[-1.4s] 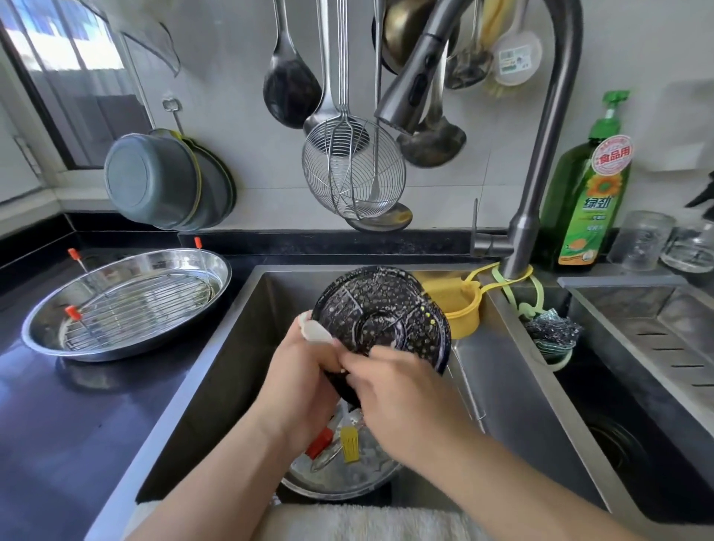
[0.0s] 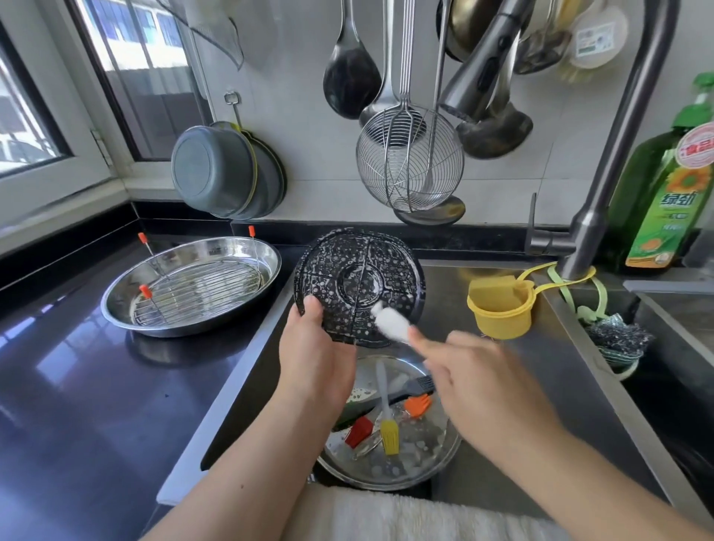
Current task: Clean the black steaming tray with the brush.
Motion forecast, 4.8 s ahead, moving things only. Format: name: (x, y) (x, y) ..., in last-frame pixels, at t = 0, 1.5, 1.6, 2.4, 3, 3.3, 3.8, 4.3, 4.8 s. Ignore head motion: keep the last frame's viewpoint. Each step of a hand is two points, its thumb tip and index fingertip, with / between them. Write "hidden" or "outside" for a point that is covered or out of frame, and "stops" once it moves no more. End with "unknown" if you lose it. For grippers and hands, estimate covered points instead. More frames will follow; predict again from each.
black perforated steaming tray: (359, 287) (368, 296) (373, 298) (390, 285) (439, 317) (422, 356) (421, 342) (421, 341) (388, 300)
small white cleaning brush: (399, 329) (436, 318) (394, 360) (374, 345) (395, 317) (400, 317) (432, 306) (447, 296) (382, 339)
left hand: (314, 302)/(327, 282) (318, 291)/(335, 279) (324, 294)/(341, 282) (344, 304)/(365, 291) (407, 328)/(420, 313) (395, 353)/(411, 336) (383, 341)/(397, 316) (383, 343)/(399, 316) (345, 307)/(363, 290)
right hand: (432, 351)/(401, 308) (471, 337)/(439, 311) (430, 371)/(398, 355) (398, 341)/(431, 361) (422, 345)/(403, 317) (430, 333)/(422, 324) (456, 334)/(441, 302) (476, 318)/(465, 297) (409, 350)/(416, 356)

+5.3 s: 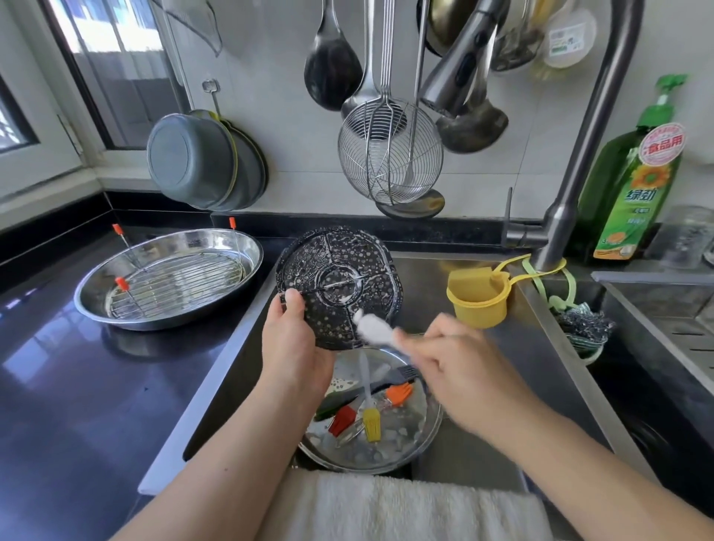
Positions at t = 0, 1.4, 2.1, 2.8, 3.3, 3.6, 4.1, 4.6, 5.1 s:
black perforated steaming tray: (339, 287) (422, 332) (395, 334) (396, 347) (392, 335) (388, 330) (387, 330) (393, 330) (371, 307)
small white cleaning brush: (383, 334) (483, 317) (385, 301) (415, 286) (380, 308) (390, 306) (400, 298) (423, 281) (433, 293)
left hand: (293, 295)/(307, 279) (397, 360)/(427, 320) (388, 337)/(391, 319) (383, 346)/(391, 331) (383, 337)/(389, 317) (376, 333)/(380, 313) (373, 332)/(377, 311) (377, 331)/(383, 312) (359, 310)/(359, 289)
right hand: (407, 349)/(385, 331) (461, 332)/(475, 340) (414, 326)/(393, 279) (439, 307)/(419, 268) (403, 333)/(382, 305) (411, 334)/(389, 306) (421, 317)/(403, 300) (443, 306)/(434, 271) (451, 314)/(439, 282)

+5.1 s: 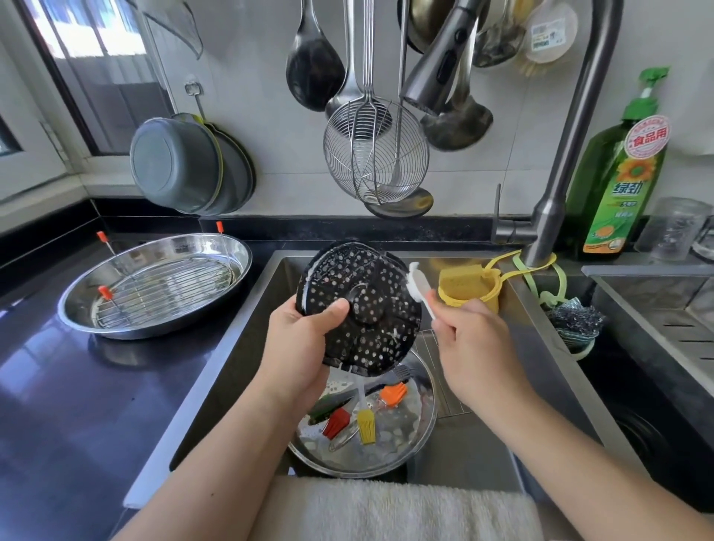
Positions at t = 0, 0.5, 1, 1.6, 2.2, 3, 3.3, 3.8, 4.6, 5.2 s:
black perforated steaming tray: (360, 308) (366, 309) (361, 312) (346, 307) (344, 307) (357, 314) (340, 311) (362, 319) (333, 306) (315, 299)
small white cleaning brush: (423, 292) (413, 280) (395, 294) (389, 302) (408, 294) (420, 289) (412, 305) (410, 290) (387, 312) (375, 308)
left hand: (348, 311)/(348, 291) (353, 313)/(357, 292) (346, 311)/(347, 289) (331, 307)/(329, 286) (323, 304)/(321, 287) (334, 308)/(337, 292) (322, 303)/(322, 288) (340, 308)/(346, 293) (314, 299)/(313, 293) (295, 296)/(309, 291)
right hand: (440, 313)/(428, 281) (432, 306)/(423, 273) (413, 322)/(396, 289) (416, 322)/(396, 291) (427, 318)/(411, 288) (438, 315)/(426, 282) (431, 325)/(416, 294) (431, 318)/(412, 283) (421, 332)/(391, 293) (407, 329)/(381, 299)

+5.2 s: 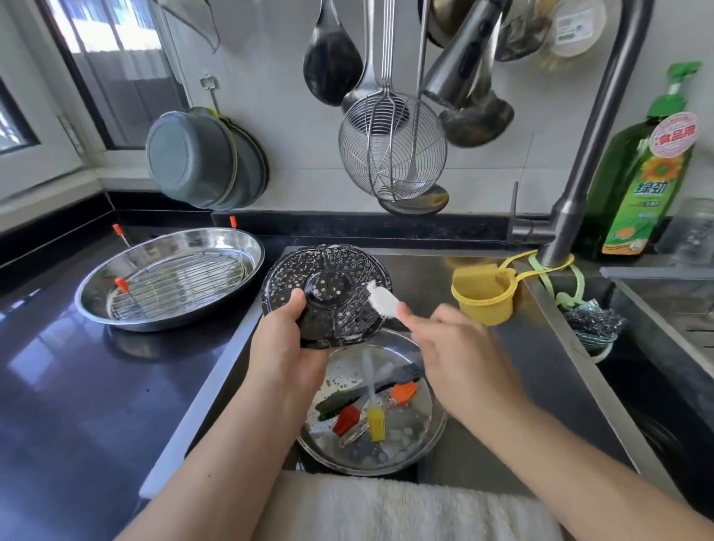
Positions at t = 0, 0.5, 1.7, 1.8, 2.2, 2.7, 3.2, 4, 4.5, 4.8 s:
black perforated steaming tray: (328, 296) (323, 297) (367, 303) (366, 309) (396, 320) (401, 322) (407, 333) (405, 349) (406, 343) (406, 342)
small white cleaning brush: (389, 306) (382, 306) (360, 327) (382, 318) (402, 304) (380, 308) (409, 290) (389, 301) (442, 285) (437, 276)
left hand: (308, 292)/(322, 288) (307, 299)/(316, 294) (321, 295)/(338, 285) (320, 294)/(350, 288) (396, 342)/(404, 298) (390, 348)/(398, 306) (398, 353)/(408, 315) (395, 360)/(409, 333) (390, 362)/(406, 330) (395, 357)/(405, 321)
right hand: (421, 329)/(396, 298) (417, 332)/(390, 299) (395, 341)/(367, 306) (416, 339)/(387, 301) (433, 327)/(408, 287) (407, 332)/(384, 295) (425, 325)/(409, 284) (419, 321)/(397, 288) (458, 310)/(443, 274) (460, 305)/(447, 264)

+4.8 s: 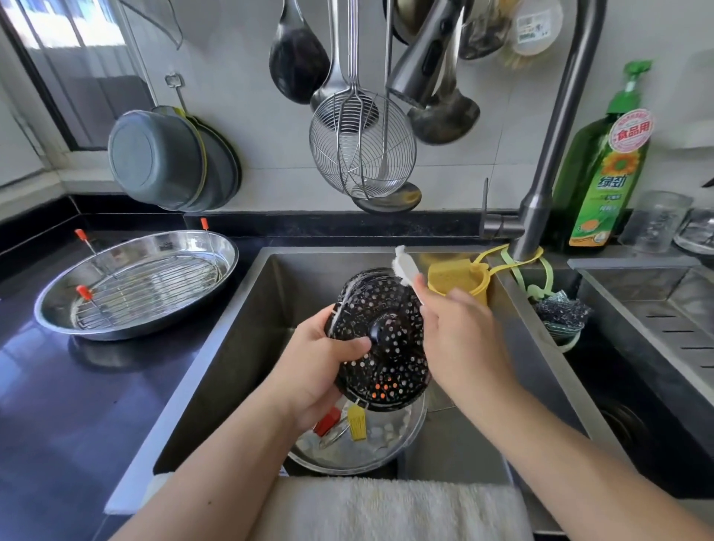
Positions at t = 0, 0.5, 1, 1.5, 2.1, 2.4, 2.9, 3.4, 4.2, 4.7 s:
black perforated steaming tray: (380, 339) (377, 323) (379, 334) (364, 308) (372, 276) (361, 287) (318, 287) (359, 298) (351, 304) (365, 320)
small white cleaning brush: (409, 272) (363, 298) (346, 317) (361, 306) (324, 336) (330, 345) (380, 293) (361, 311) (379, 300) (357, 321)
left hand: (369, 354)/(379, 318) (364, 339)/(371, 301) (370, 356)/(387, 324) (352, 359)/(369, 292) (298, 284)/(335, 278) (330, 309)/(327, 304) (300, 316)/(295, 301) (331, 314)/(332, 291) (320, 317)/(324, 296) (338, 323)/(345, 306)
right hand: (432, 300)/(419, 261) (395, 322)/(369, 283) (378, 345)/(348, 312) (387, 330)/(363, 298) (354, 352)/(324, 326) (363, 355)/(325, 324) (408, 315)/(387, 284) (387, 329)/(366, 297) (407, 323)/(385, 291) (384, 332)/(368, 310)

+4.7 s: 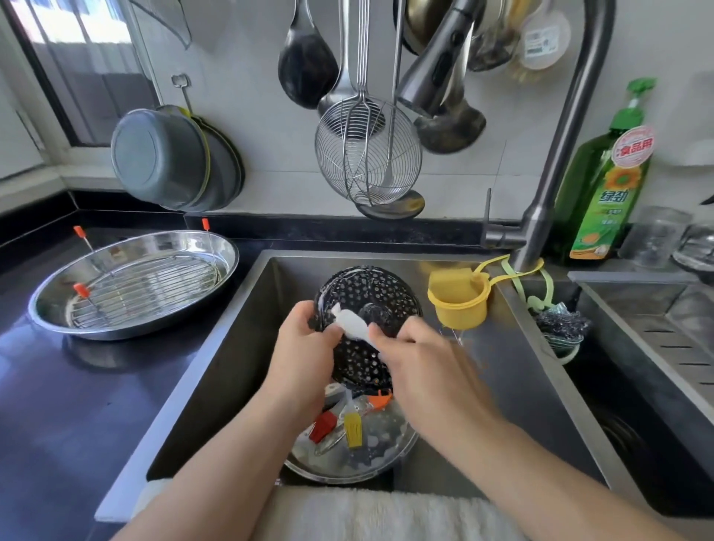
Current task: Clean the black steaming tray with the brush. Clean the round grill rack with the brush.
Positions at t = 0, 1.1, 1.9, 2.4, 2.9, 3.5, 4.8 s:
black perforated steaming tray: (366, 327) (379, 338) (349, 386) (357, 394) stops
small white cleaning brush: (358, 328) (407, 296) (392, 351) (468, 283) (704, 125) (678, 131) outside
left hand: (339, 329)/(346, 312) (339, 329)/(351, 309) (321, 373)/(319, 368) (375, 326)/(394, 332) (624, 98)/(659, 58) (622, 79)/(642, 70) (628, 97)/(652, 53)
right hand: (386, 341)/(370, 317) (426, 314)/(411, 290) (409, 360)/(396, 343) (480, 302)/(466, 319) (709, 130)/(693, 148) (679, 120)/(659, 135) outside/(705, 147)

